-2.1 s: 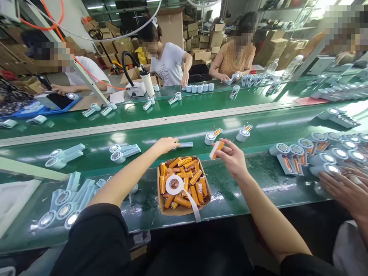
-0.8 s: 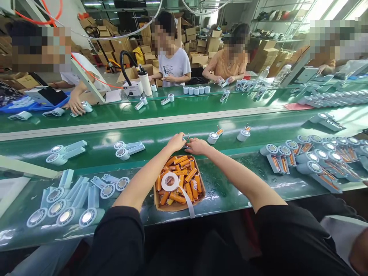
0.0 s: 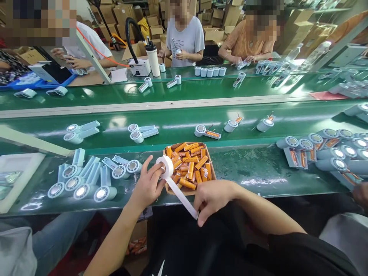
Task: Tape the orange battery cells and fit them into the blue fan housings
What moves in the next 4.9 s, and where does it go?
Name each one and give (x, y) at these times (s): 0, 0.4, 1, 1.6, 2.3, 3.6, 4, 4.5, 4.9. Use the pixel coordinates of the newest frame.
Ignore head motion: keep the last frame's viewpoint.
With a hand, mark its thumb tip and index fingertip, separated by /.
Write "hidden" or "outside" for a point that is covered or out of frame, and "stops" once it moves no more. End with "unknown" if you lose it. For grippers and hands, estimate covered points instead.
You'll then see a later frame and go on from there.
white tape roll: (164, 166) (171, 166) (181, 169) (194, 178) (182, 157) (182, 157) (182, 157) (182, 157) (170, 161)
blue fan housing: (143, 135) (143, 135) (143, 135) (143, 135) (174, 134) (191, 130) (195, 132) (208, 128) (231, 129)
orange battery cell: hidden (197, 155) (206, 162) (245, 143) (246, 147) hidden hidden (218, 128) (222, 130)
left hand: (161, 177)/(165, 171) (166, 177)/(173, 168) (176, 177)/(188, 172) (199, 181)/(202, 176) (170, 137)/(173, 133) (192, 128)/(190, 129) (194, 130)/(194, 130) (185, 160)/(188, 156) (169, 172)/(174, 164)
right hand: (193, 222)/(199, 220) (193, 153)/(191, 155) (196, 163)/(194, 161) (229, 142)/(227, 141) (241, 148)/(242, 139) (194, 136)/(192, 133) (195, 140)/(194, 137) (211, 132)/(209, 127) (187, 208)/(193, 215)

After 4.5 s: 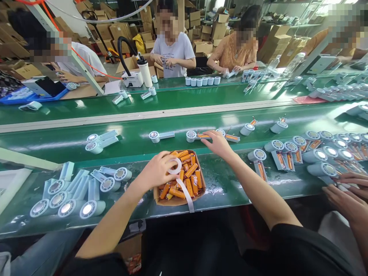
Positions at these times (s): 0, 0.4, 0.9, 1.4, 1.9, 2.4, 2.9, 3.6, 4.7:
white tape roll: (174, 165) (160, 170) (156, 175) (167, 178) (174, 182) (176, 182) (184, 182) (178, 163) (181, 154)
blue fan housing: (196, 136) (237, 132) stops
blue fan housing: (160, 136) (160, 136) (160, 136) (160, 136) (160, 136) (160, 136) (160, 136) (160, 136) (191, 138)
orange battery cell: (204, 136) (245, 133) stops
orange battery cell: hidden hidden (178, 166) (200, 155) (195, 163) (195, 177) (195, 180) (229, 140) (198, 133)
left hand: (176, 169)/(179, 164) (159, 182)/(164, 173) (155, 186)/(160, 181) (164, 188)/(170, 183) (169, 191)/(176, 188) (169, 189)/(179, 186) (180, 189)/(184, 185) (180, 156)/(176, 160) (186, 142)/(187, 142)
right hand: (201, 140)/(199, 134) (173, 219)/(181, 226) (177, 173)/(171, 168) (193, 156)/(200, 153) (196, 165)/(202, 153) (195, 174)/(191, 156) (193, 185)/(190, 180) (231, 136)/(233, 130) (193, 135)/(194, 131)

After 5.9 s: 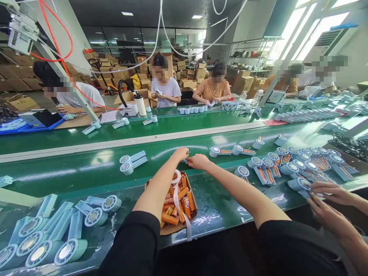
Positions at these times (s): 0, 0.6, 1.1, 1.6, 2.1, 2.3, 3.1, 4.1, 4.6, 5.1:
white tape roll: (175, 177) (175, 177) (170, 188) (155, 208) (156, 217) (163, 220) (144, 220) (162, 212) (173, 215) (168, 187)
blue fan housing: (187, 159) (190, 157) (227, 150) stops
orange battery cell: hidden hidden hidden hidden hidden hidden hidden (178, 195) (188, 192) (221, 184)
left hand: (190, 158)/(188, 155) (163, 186)/(170, 182) (164, 198)/(168, 193) (148, 213)/(155, 212) (152, 217)/(158, 218) (160, 219)/(164, 223) (130, 213)/(138, 225) (151, 204)/(156, 208) (165, 210)/(171, 217) (172, 181)/(166, 195)
right hand: (188, 164)/(188, 163) (192, 159)/(188, 159) (178, 203)/(174, 210) (178, 220)/(185, 236) (174, 223)/(182, 229) (170, 222)/(177, 236) (177, 200)/(170, 196) (176, 199)/(179, 182) (189, 194)/(194, 183) unknown

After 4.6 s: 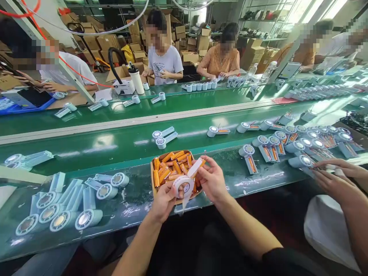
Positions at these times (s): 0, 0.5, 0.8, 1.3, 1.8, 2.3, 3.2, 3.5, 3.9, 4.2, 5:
white tape roll: (183, 187) (174, 163) (175, 146) (178, 148) (178, 148) (178, 148) (178, 148) (178, 148) (180, 149) (176, 139) (144, 175)
blue fan housing: (166, 140) (166, 140) (166, 140) (187, 136) (194, 137) (193, 137) (197, 136) (198, 135) (199, 129) (198, 133) (196, 135)
orange battery cell: (197, 166) (230, 159) (246, 156) (229, 148) (204, 134) (196, 137) hidden hidden hidden hidden (204, 138)
left hand: (175, 183)/(180, 189) (178, 157)/(173, 170) (174, 139)/(171, 143) (179, 143)/(181, 144) (186, 142)/(187, 143) (194, 138)/(192, 137) (199, 135)/(196, 135) (188, 133)/(186, 133) (178, 152)/(178, 154) (178, 144)/(176, 146) (146, 185)/(150, 180)

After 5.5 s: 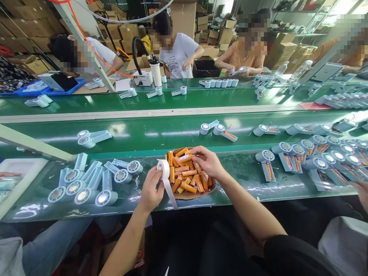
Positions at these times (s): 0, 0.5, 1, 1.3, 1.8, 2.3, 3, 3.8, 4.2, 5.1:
white tape roll: (163, 169) (169, 168) (166, 174) (180, 179) (192, 190) (204, 190) (186, 174) (186, 174) (186, 174) (181, 173)
blue fan housing: (208, 127) (208, 127) (208, 127) (208, 127) (208, 127) (208, 127) (233, 119) (205, 138) (208, 136) (223, 130)
orange battery cell: hidden hidden (196, 166) (198, 171) (196, 175) (254, 140) (250, 172) (209, 137) hidden hidden
left hand: (162, 180)/(167, 173) (167, 178)/(171, 171) (166, 185)/(171, 177) (174, 187)/(186, 181) (185, 192)/(194, 191) (198, 194)/(206, 189) (230, 131)/(228, 126) (202, 139)/(201, 140) (208, 136)/(204, 136) (177, 179)/(181, 176)
right hand: (190, 159)/(186, 157) (183, 176)/(175, 165) (191, 168)/(187, 155) (196, 174)/(190, 164) (196, 178)/(191, 176) (251, 143)/(249, 142) (256, 167)/(258, 174) (209, 137)/(207, 132) (203, 142)/(202, 139) (190, 205)/(199, 212)

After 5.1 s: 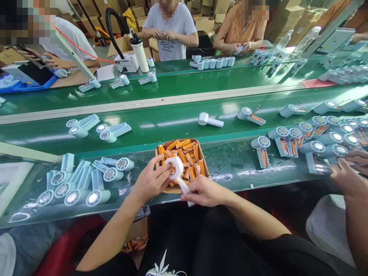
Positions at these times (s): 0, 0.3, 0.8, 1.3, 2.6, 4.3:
white tape roll: (174, 167) (152, 172) (171, 180) (181, 182) (171, 165) (171, 165)
blue fan housing: (114, 133) (114, 133) (114, 133) (114, 133) (173, 135) (179, 141)
orange battery cell: hidden (180, 181) (186, 166) (190, 175) (204, 129) hidden
left hand: (168, 175)/(173, 171) (151, 180)/(157, 175) (162, 188)/(173, 185) (174, 187)/(182, 184) (175, 135)/(177, 136) (187, 129)/(187, 135)
right hand: (181, 201)/(191, 206) (177, 189)/(178, 183) (185, 169)/(180, 160) (185, 184)/(187, 179) (202, 130)/(206, 122) (188, 137)/(188, 139)

